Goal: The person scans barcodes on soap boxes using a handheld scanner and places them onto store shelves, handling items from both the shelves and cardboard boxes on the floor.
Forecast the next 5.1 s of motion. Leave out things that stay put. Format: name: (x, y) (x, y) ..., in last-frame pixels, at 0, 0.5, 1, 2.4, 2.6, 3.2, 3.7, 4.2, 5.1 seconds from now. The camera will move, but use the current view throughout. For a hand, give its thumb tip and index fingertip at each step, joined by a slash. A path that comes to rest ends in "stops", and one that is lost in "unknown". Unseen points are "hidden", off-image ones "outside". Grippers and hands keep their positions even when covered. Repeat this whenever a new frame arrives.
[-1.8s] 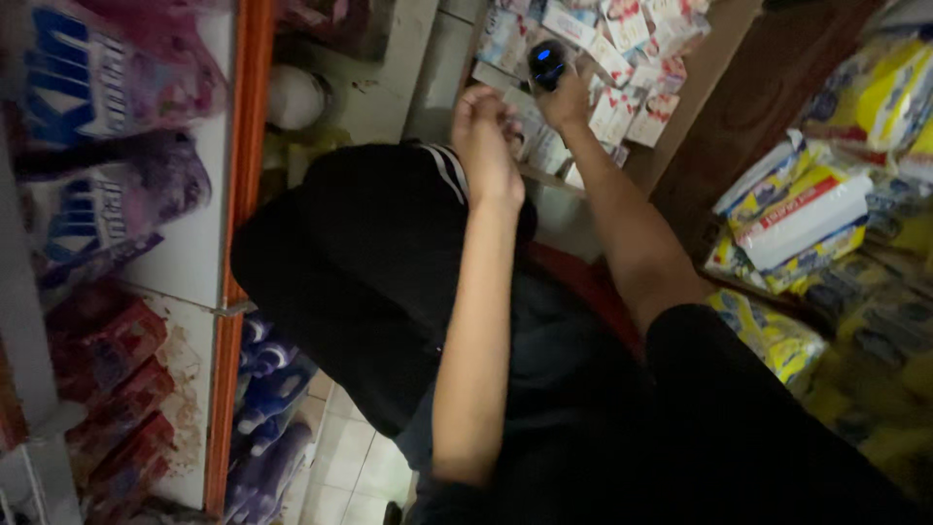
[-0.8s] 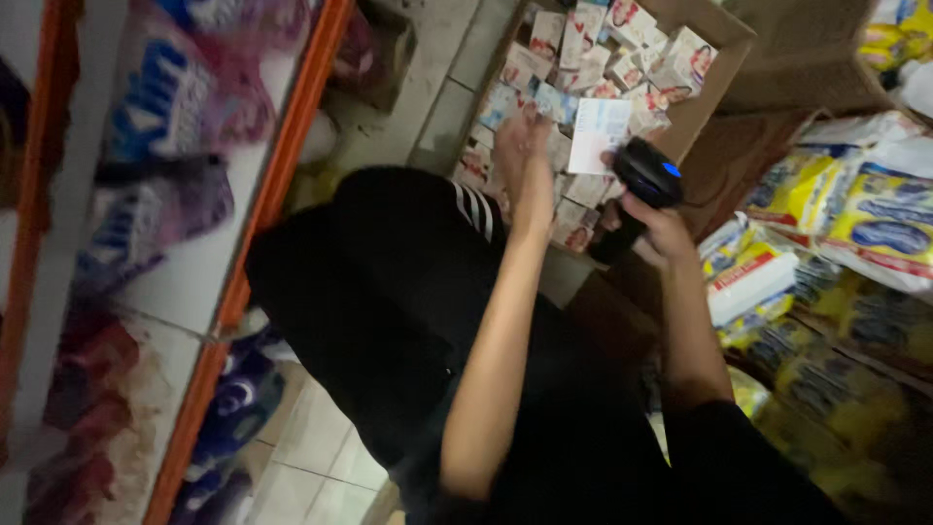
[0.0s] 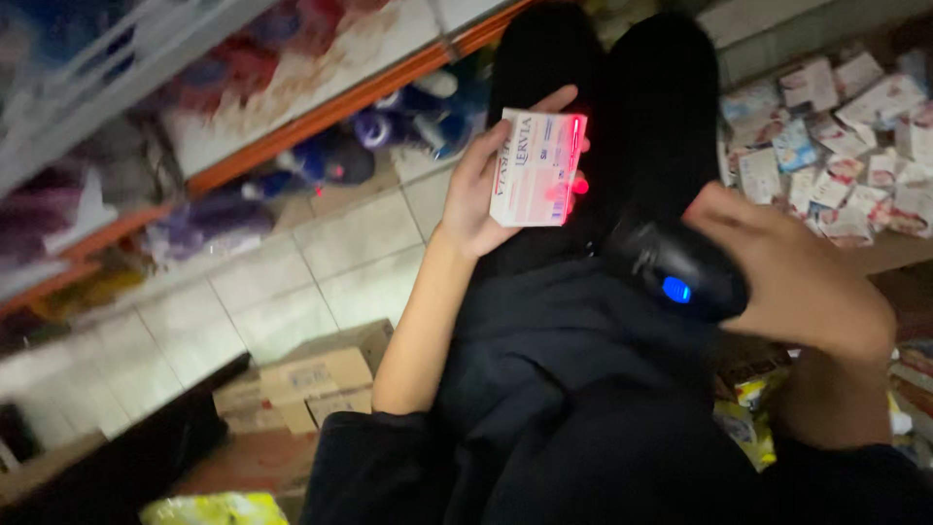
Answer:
black handheld barcode scanner: (674, 268) (607, 259) (634, 186) hidden hidden hidden hidden hidden (815, 134)
white and pink Lervia soap box: (536, 168) (494, 216) (538, 219) hidden hidden hidden hidden hidden hidden
left hand: (502, 121)/(569, 90) (489, 194)/(473, 156) (498, 232)/(493, 203) unknown
right hand: (684, 311)/(678, 235) (573, 288)/(587, 239) (576, 225)/(592, 190) unknown

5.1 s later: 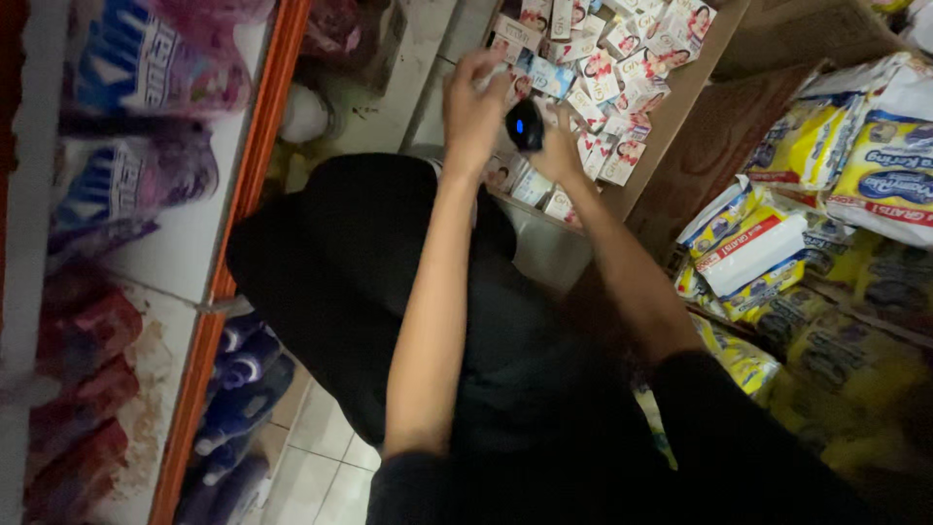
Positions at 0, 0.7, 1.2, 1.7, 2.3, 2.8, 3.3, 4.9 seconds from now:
black handheld barcode scanner: (525, 125) (548, 26) (552, 44) (586, 146) (380, 313) (391, 441) (393, 383) hidden
peach and blue Lervia soap box: hidden hidden hidden (502, 119) (265, 400) (236, 441) (271, 439) hidden
left hand: (496, 78)/(494, 59) (493, 70)/(493, 60) (490, 74)/(490, 67) (482, 128)/(462, 97) (296, 424)/(230, 400) (287, 436)/(181, 475) (328, 436)/(225, 457) unknown
right hand: (523, 152)/(530, 123) (533, 16)/(528, 37) (539, 34)/(533, 43) (578, 161)/(530, 130) (368, 366)/(357, 322) (392, 484)/(366, 417) (376, 435)/(369, 409) unknown

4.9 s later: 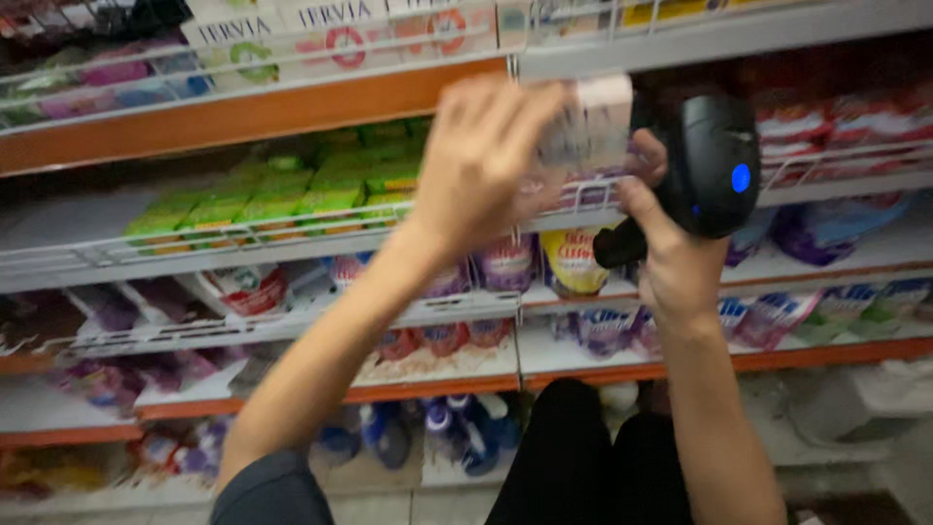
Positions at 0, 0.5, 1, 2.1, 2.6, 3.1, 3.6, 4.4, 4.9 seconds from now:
black handheld barcode scanner: (706, 169) (765, 135) (757, 135) (720, 156) (818, 447) outside (678, 523) outside (830, 513)
peach and blue Lervia soap box: (580, 128) outside hidden outside hidden hidden hidden hidden hidden
left hand: (552, 175)/(560, 97) outside unknown
right hand: (623, 191)/(650, 155) (666, 154)/(723, 100) (662, 154)/(700, 121) (649, 186)/(679, 139) (773, 445)/(784, 437) outside outside outside outside/(773, 491)

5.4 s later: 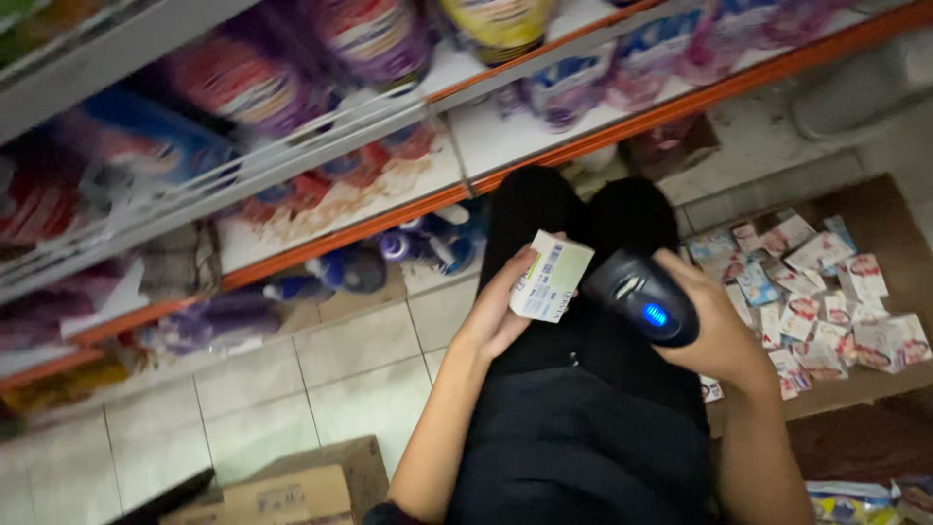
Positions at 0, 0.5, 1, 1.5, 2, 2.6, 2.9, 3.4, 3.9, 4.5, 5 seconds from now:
black handheld barcode scanner: (641, 298) (594, 324) (587, 253) (592, 222) (373, 16) hidden hidden outside outside (804, 275) (730, 292)
white and green Lervia soap box: (551, 277) (502, 304) (518, 299) (502, 255) (145, 78) hidden hidden hidden hidden hidden hidden
left hand: (531, 254)/(562, 240) (487, 298)/(509, 265) (533, 331)/(503, 257) (498, 286)/(451, 236) (282, 92)/outside unknown
right hand: (644, 329)/(649, 261) (602, 349)/(591, 313) (548, 297)/(557, 260) (539, 255)/(552, 216) (291, 86)/(295, 25) unknown

